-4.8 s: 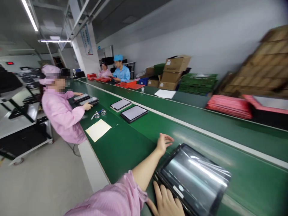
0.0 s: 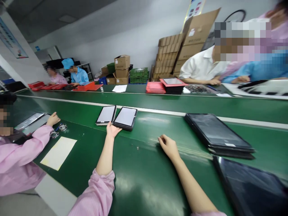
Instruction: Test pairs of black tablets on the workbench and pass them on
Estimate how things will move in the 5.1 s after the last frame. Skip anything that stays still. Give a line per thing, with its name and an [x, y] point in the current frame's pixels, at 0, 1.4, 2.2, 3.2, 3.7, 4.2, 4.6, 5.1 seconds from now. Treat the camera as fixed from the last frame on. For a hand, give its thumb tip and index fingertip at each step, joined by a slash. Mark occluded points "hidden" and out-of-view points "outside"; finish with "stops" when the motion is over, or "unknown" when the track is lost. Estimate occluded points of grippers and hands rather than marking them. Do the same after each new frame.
black tablet with label at top corner: [126, 117] [171, 182] [171, 186] stops
left hand: [111, 121]/[116, 119] [123, 189]/[130, 188] [125, 140]/[122, 127] [124, 152]/[121, 130] [124, 150]/[122, 129] [123, 135]/[123, 128] [141, 143]/[142, 138] [138, 151]/[137, 146]
right hand: [158, 137]/[161, 142] [184, 154]/[180, 154] unknown

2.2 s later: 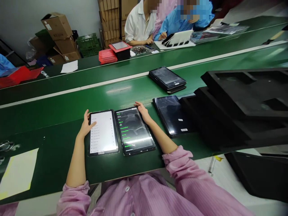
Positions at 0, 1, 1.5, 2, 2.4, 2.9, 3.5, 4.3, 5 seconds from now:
left hand: [94, 120]/[88, 110] [95, 131]/[87, 113] [95, 129]/[87, 112] [89, 117]/[88, 110] [107, 115]/[108, 111] [107, 123]/[106, 119] [106, 120]/[106, 119] [109, 118]/[112, 115] [111, 115]/[111, 119]

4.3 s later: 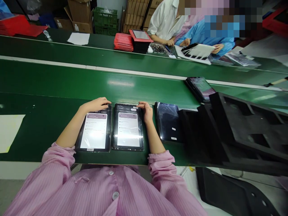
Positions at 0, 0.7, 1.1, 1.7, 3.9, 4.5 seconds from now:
left hand: [109, 105]/[113, 104] [113, 103]/[110, 107] [112, 100]/[110, 104] [113, 104]/[112, 107] [110, 107]/[115, 100] [98, 114]/[103, 102]
right hand: [146, 103]/[137, 106] [146, 103]/[136, 107] [144, 103]/[139, 104] [142, 105]/[140, 109] [139, 101]/[138, 102] [138, 106]/[142, 100]

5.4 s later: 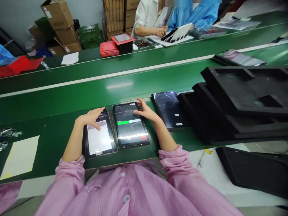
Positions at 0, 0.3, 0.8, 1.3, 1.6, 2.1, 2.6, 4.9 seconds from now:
left hand: [100, 129]/[105, 107] [102, 114]/[103, 102] [102, 122]/[106, 105] [104, 130]/[107, 107] [103, 125]/[107, 108] [104, 126]/[110, 119] [104, 126]/[109, 115] [106, 125]/[107, 107]
right hand: [134, 112]/[136, 99] [135, 119]/[137, 102] [140, 113]/[139, 107] [139, 114]/[141, 112] stops

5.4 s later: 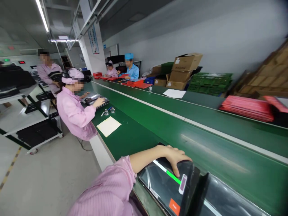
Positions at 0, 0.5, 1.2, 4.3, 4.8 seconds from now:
left hand: [180, 179]/[193, 162] [153, 150]/[154, 143] [145, 167]/[147, 150] unknown

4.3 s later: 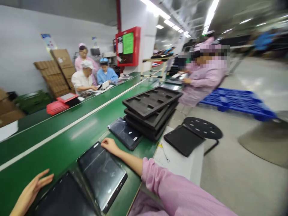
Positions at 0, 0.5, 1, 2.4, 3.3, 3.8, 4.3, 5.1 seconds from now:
black tablet with label at top corner: [102, 174] [102, 174] [102, 171] outside [69, 203] [57, 210] [69, 215] [81, 187]
right hand: [101, 146]/[101, 145] [101, 146]/[103, 146] [101, 150]/[103, 152] [73, 174]/[72, 169] unknown

